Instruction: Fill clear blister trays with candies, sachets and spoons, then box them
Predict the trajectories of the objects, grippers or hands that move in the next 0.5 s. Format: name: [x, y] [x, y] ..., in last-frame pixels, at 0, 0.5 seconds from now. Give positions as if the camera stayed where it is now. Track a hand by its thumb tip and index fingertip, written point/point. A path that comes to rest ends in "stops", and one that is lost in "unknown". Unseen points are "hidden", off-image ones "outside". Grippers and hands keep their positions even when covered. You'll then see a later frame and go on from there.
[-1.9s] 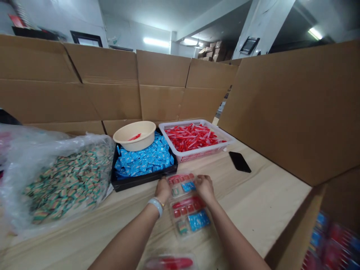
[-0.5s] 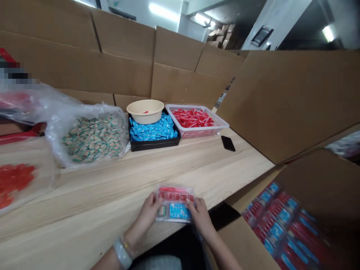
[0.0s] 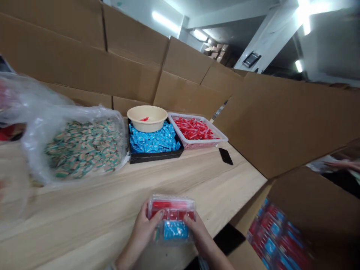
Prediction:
filled clear blister tray: [172, 219] [191, 192]
left hand: [163, 208]/[157, 199] [185, 182]/[175, 182]
right hand: [185, 217]/[179, 205] [204, 190]/[200, 185]

